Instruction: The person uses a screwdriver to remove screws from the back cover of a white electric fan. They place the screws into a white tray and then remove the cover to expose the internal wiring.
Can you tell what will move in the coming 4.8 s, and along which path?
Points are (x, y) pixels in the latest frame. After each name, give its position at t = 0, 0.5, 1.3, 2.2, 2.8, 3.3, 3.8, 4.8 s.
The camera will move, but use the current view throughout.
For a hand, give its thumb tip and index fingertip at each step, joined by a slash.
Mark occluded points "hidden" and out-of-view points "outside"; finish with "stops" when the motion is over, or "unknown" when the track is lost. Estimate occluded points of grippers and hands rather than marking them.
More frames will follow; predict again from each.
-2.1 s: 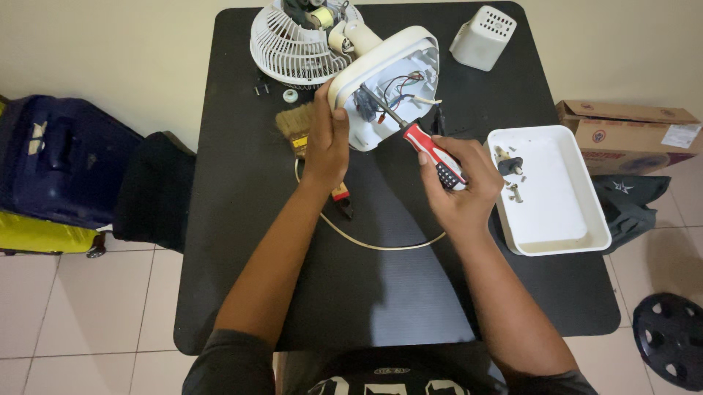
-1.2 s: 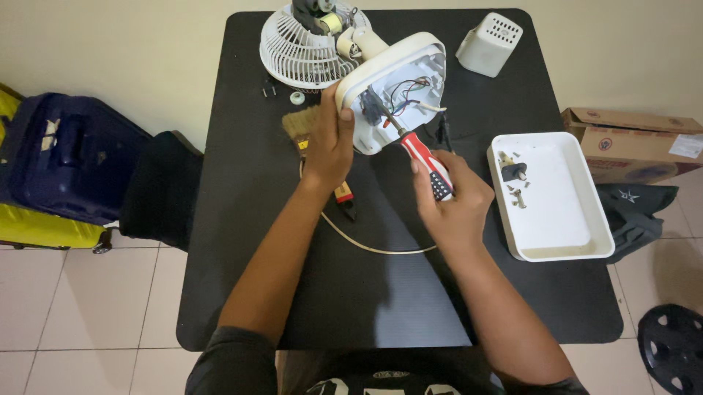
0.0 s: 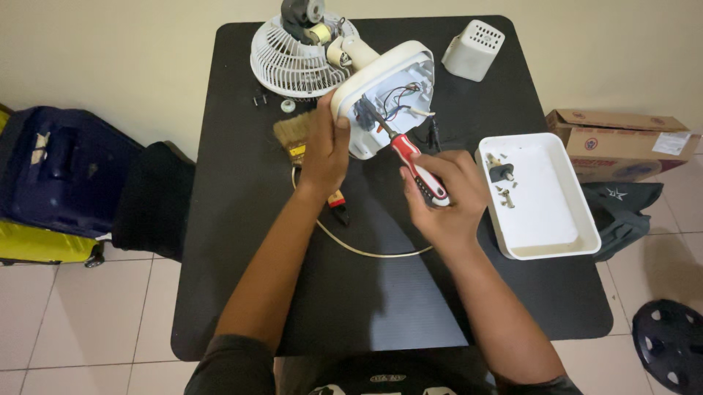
American flag pattern screwdriver: (406, 151) (408, 148) (407, 146) (411, 144) (416, 144) stops
right hand: (406, 171)/(421, 158) (415, 163)/(426, 154) (411, 167)/(421, 157) (432, 160)/(435, 154) (431, 155)/(443, 146) (422, 164)/(439, 148) (426, 163)/(442, 150) (435, 160)/(443, 155)

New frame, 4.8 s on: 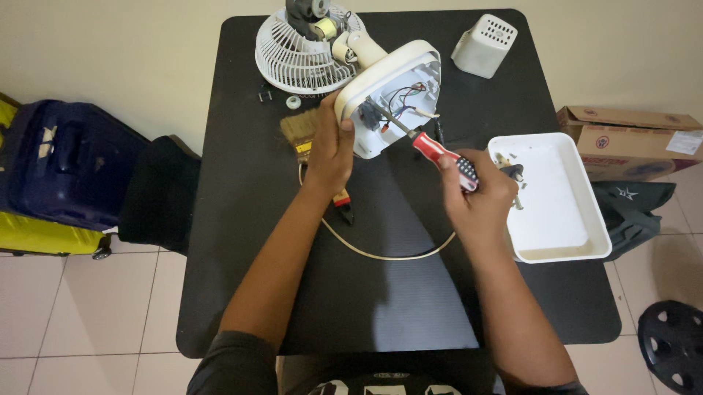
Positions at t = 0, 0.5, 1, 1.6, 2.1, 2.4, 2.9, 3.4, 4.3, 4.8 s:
American flag pattern screwdriver: (427, 146) (423, 148) (412, 154) (402, 161) (403, 149) (419, 127) (433, 114) (434, 117) (459, 141) (541, 192)
small metal screw: hidden hidden hidden hidden hidden hidden hidden hidden (374, 95) (478, 140)
left hand: (347, 117)/(346, 90) (345, 117)/(345, 89) (341, 114)/(343, 88) (331, 116)/(328, 90) (311, 98)/(311, 73) (319, 87)/(324, 66) (329, 80)/(329, 60) (332, 85)/(329, 64) (335, 82)/(329, 58) (343, 83)/(335, 53)
right hand: (443, 161)/(451, 156) (445, 158)/(448, 149) (419, 173)/(434, 161) (403, 184)/(427, 172) (412, 174)/(431, 153) (425, 137)/(451, 132) (444, 130)/(470, 114) (447, 139)/(467, 116) (476, 160)/(498, 154) (551, 207)/(573, 205)

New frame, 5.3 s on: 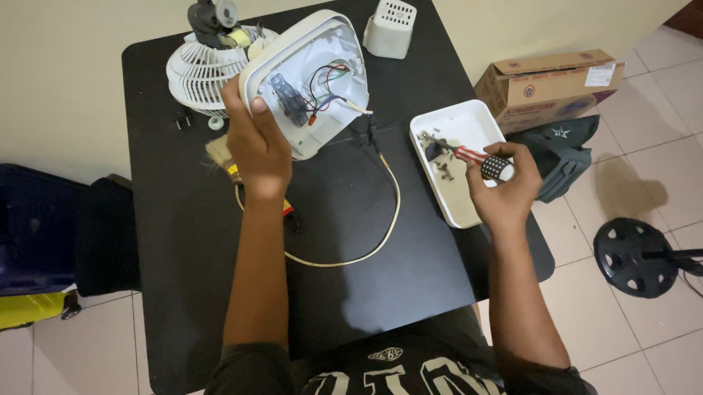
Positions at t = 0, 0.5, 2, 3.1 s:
white electric fan: (286, 72) (286, 76) (275, 81) (273, 88)
American flag pattern screwdriver: (468, 156) (464, 144) (364, 158) (359, 166)
right hand: (475, 160)/(493, 150) (461, 137)/(488, 118) (382, 165)/(403, 162) (382, 164)/(379, 186)

